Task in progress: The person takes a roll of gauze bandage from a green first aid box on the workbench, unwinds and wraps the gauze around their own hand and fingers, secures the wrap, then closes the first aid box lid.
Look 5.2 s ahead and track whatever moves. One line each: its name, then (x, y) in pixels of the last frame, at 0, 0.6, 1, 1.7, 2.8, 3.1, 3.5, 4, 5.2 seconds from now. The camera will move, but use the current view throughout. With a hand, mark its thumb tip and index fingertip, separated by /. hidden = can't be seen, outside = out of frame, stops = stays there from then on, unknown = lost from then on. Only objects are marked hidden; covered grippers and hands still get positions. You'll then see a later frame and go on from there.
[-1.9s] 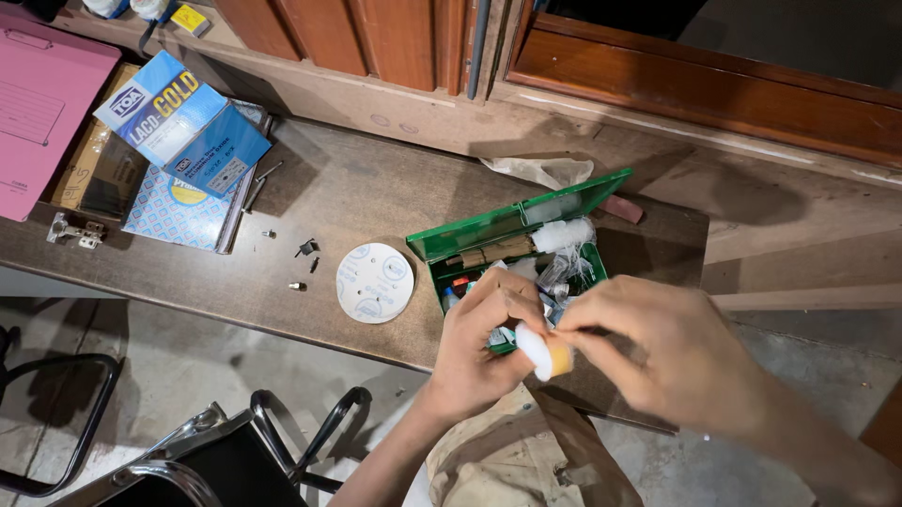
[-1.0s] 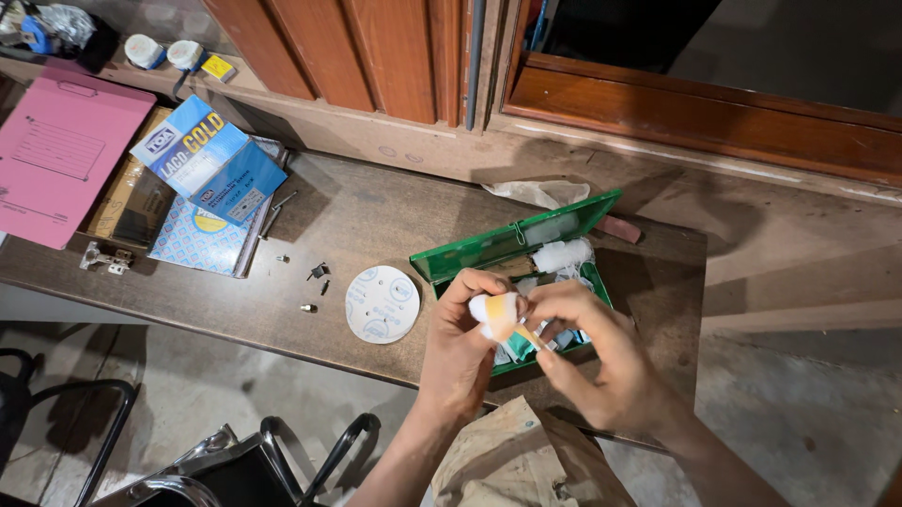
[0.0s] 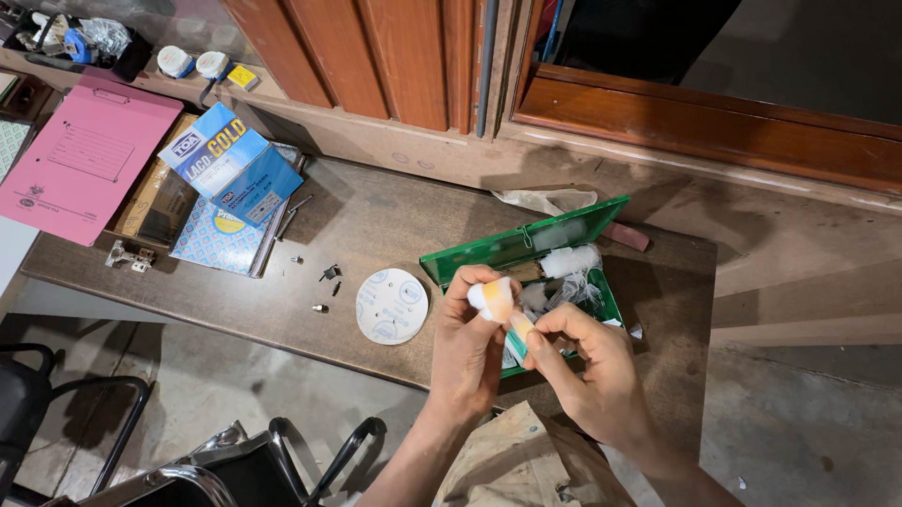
tan adhesive bandage: (521, 325) (550, 326) (558, 342) (522, 319) (517, 339) (537, 356) (548, 391) (565, 444) (574, 414)
left hand: (509, 309)/(496, 280) (500, 297)/(487, 282) (509, 302)/(497, 281) (509, 311)/(510, 298) (529, 340)/(517, 325) (553, 362)/(540, 343) (557, 391)/(558, 380) (571, 452)/(576, 433) (576, 404)/(548, 355)
right hand: (531, 338)/(530, 343) (562, 345)/(554, 344) (567, 358)/(560, 352) (540, 343)/(548, 358) (526, 343)/(523, 337) (552, 335)/(544, 320) (562, 364)/(556, 345) (580, 415)/(559, 401) (594, 403)/(578, 391)

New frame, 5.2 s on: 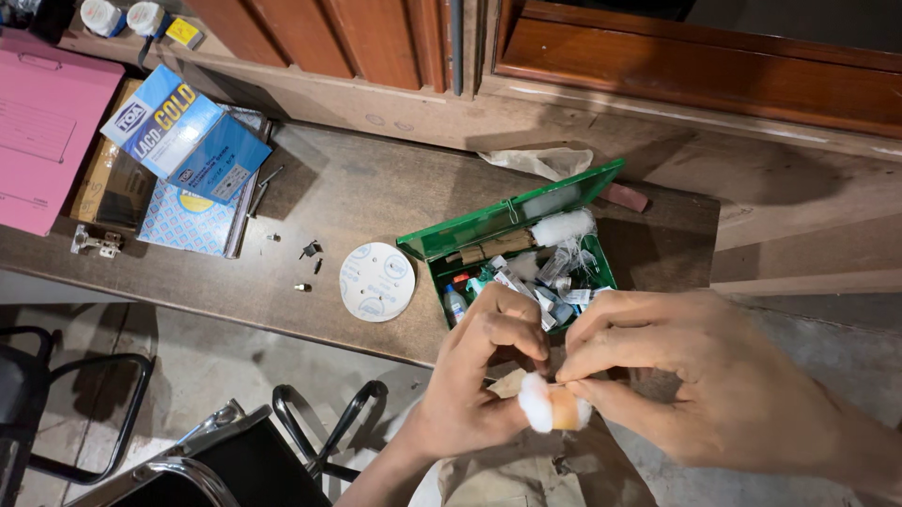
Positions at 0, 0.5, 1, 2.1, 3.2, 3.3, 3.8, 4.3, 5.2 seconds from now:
tan adhesive bandage: (562, 408) (566, 390) (573, 373) (575, 333) hidden hidden hidden (497, 359) (491, 401)
left hand: (565, 396)/(534, 348) (570, 387)/(550, 374) (579, 374)/(566, 354) (575, 325)/(535, 301) (563, 355)/(517, 330) (561, 356)/(514, 324) (530, 362)/(490, 328) (505, 364)/(489, 303) (485, 396)/(467, 338)
right hand: (584, 397)/(567, 384) (587, 361)/(574, 359) (588, 353)/(576, 346) (583, 370)/(586, 340) (550, 405)/(554, 352) (544, 402)/(546, 352) (512, 410)/(502, 376) (505, 374)/(487, 348) (485, 412)/(477, 382)

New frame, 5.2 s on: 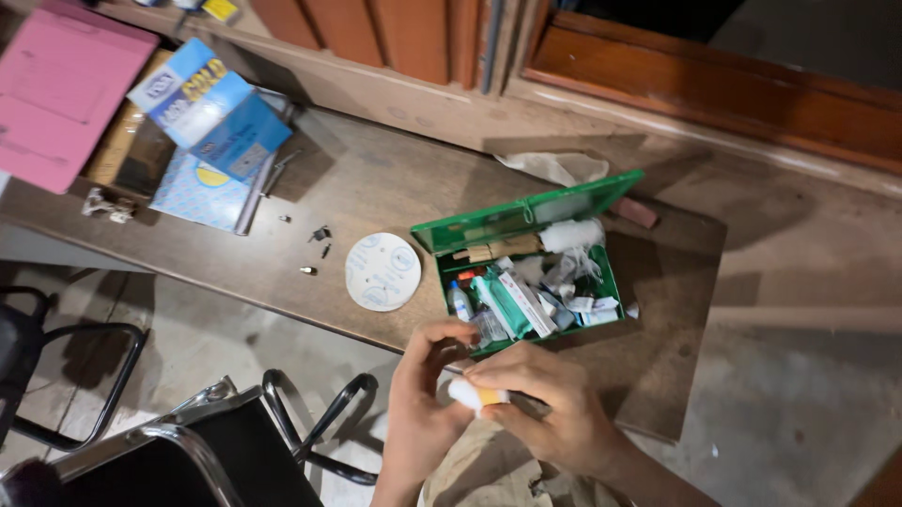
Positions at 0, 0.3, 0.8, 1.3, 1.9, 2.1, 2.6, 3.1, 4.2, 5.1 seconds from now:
white gauze roll: (569, 235) (569, 235) (567, 234) (563, 263) (563, 269) (559, 286) (551, 284) (556, 280) (481, 269) (521, 300)
tan adhesive bandage: (489, 396) (445, 401) (464, 381) (565, 333) (556, 315) (556, 316) (538, 303) (521, 290) (418, 314) (76, 358)
left hand: (482, 391)/(470, 333) (444, 419)/(438, 365) (462, 402)/(458, 351) (552, 337)/(557, 288) (560, 310)/(501, 236) (565, 314)/(566, 272) (537, 301)/(558, 263) (520, 304)/(527, 262) (433, 301)/(409, 274) (146, 368)/(104, 337)
right hand: (482, 406)/(477, 375) (521, 313)/(528, 283) (573, 257)/(580, 227) (593, 243)/(587, 237) (558, 284)/(540, 279) (547, 300)/(528, 294) (556, 306)/(547, 265) (561, 296)/(565, 276) (492, 318)/(515, 227) (504, 279)/(501, 274)

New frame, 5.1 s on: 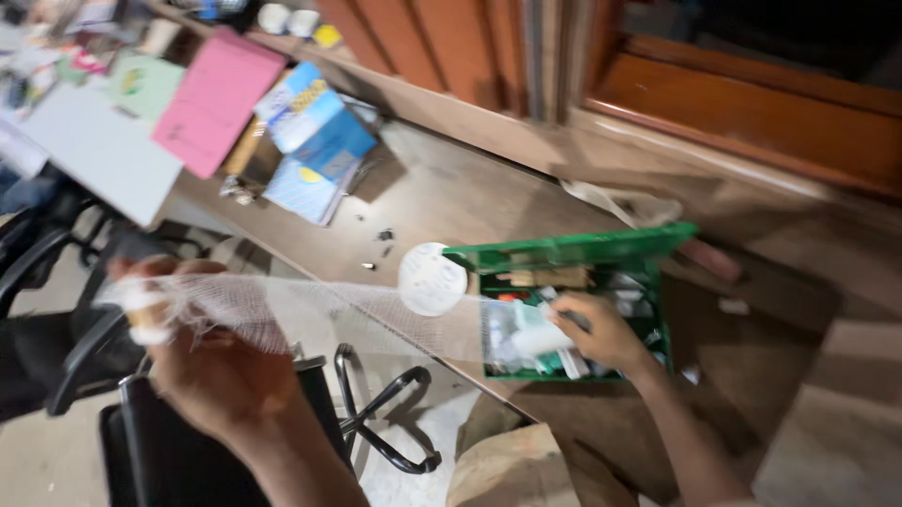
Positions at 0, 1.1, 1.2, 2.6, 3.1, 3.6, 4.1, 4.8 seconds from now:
white gauze roll: (540, 338) (455, 337) (450, 337) (523, 349) (524, 348) (563, 390) (594, 405) (585, 409)
tan adhesive bandage: (147, 315) (518, 307) (516, 312) (412, 296) (545, 334) (548, 380) (561, 392) (576, 399)
left hand: (192, 333)/(169, 303) (518, 319)/(521, 277) (511, 323)/(517, 285) (416, 295)/(420, 262) (534, 335)/(552, 297) (533, 391)/(563, 359) (549, 405)/(566, 358) (569, 416)/(568, 369)
right hand: (536, 311)/(536, 305) (505, 323)/(511, 297) (496, 330)/(509, 314) (529, 317)/(534, 310) (557, 324)/(563, 311) (574, 370)/(604, 371) (590, 395)/(601, 390) (598, 403)/(627, 412)

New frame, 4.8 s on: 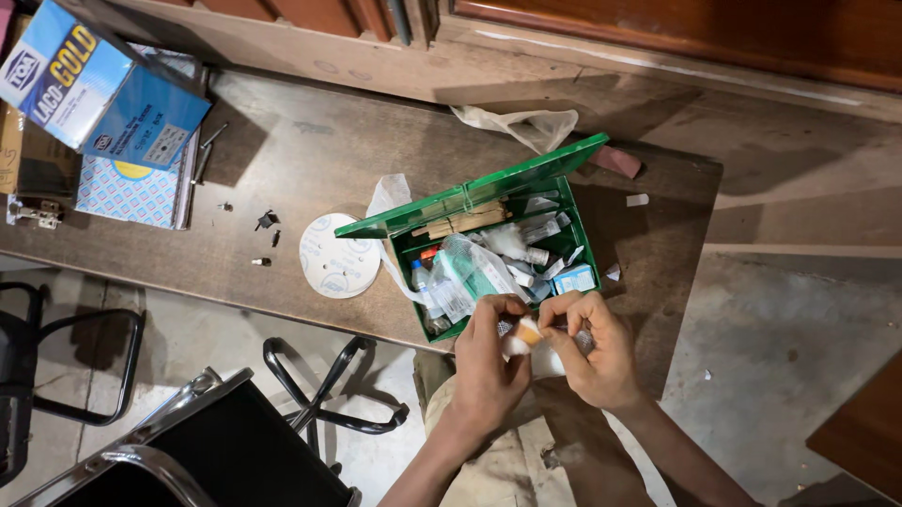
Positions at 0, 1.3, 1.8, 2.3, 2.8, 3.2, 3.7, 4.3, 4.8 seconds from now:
white gauze roll: (547, 358) (507, 369) (514, 365) (462, 340) stops
tan adhesive bandage: (527, 334) (482, 353) (452, 321) (465, 243) (460, 242) (434, 272) (409, 282) (404, 271) (439, 260)
left hand: (524, 351)/(513, 309) (484, 358)/(486, 327) (466, 333)/(454, 291) (471, 246)/(465, 223) (465, 231)/(470, 208) (441, 259)/(455, 247) (419, 270)/(427, 254) (405, 246)/(419, 235) (444, 255)/(444, 234)
right hand: (547, 329)/(574, 330) (516, 311)/(551, 310) (509, 322)/(512, 291) (491, 276)/(496, 271) (482, 290)/(481, 274) (463, 308)/(463, 295) (444, 334)/(449, 335) (461, 291)/(464, 285) (462, 296)/(466, 296)

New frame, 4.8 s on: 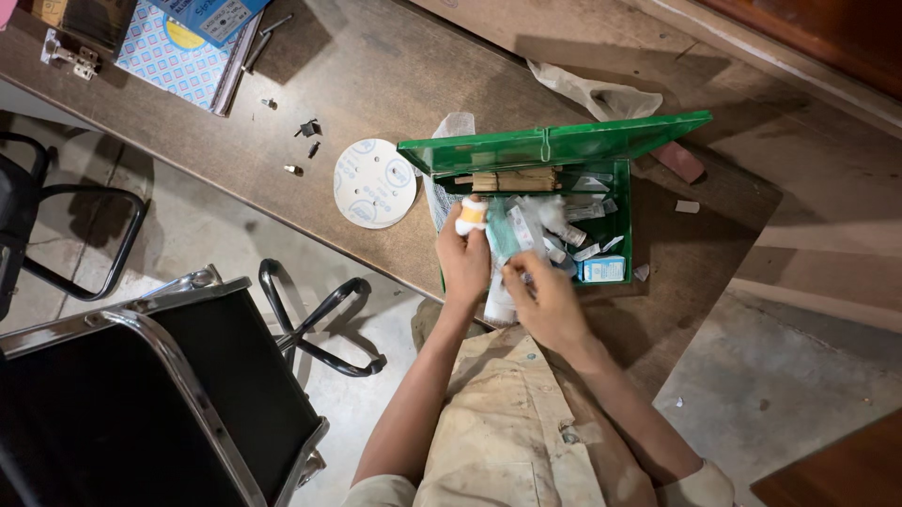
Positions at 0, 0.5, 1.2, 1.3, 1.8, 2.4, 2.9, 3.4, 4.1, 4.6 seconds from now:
white gauze roll: (500, 300) (500, 300) (500, 300) (500, 300) (505, 327) (547, 193) (506, 197) stops
frayed gauze strip: hidden hidden (433, 217) (433, 220) (385, 242) (252, 220) (311, 245) (402, 223) (352, 130) (305, 156)
tan adhesive bandage: (472, 215) (456, 213) (377, 215) (371, 218) (282, 232) (117, 194) (220, 209) (117, 238) (221, 267) (290, 252)
left hand: (480, 211)/(484, 190) (456, 204)/(454, 191) (374, 200)/(380, 193) (367, 193)/(386, 200) (278, 210)/(296, 207) (92, 190)/(201, 182) (182, 201)/(305, 215) (86, 224)/(173, 161) (188, 242)/(301, 172) (294, 231)/(304, 151)
right hand: (490, 255)/(493, 256) (480, 277)/(491, 292) (507, 249)/(524, 254) (479, 277)/(506, 255) (491, 322)/(501, 310) (533, 233)/(542, 192) (340, 247)/(339, 194) (412, 224)/(413, 226) (393, 232)/(398, 210) (367, 215)/(351, 197)

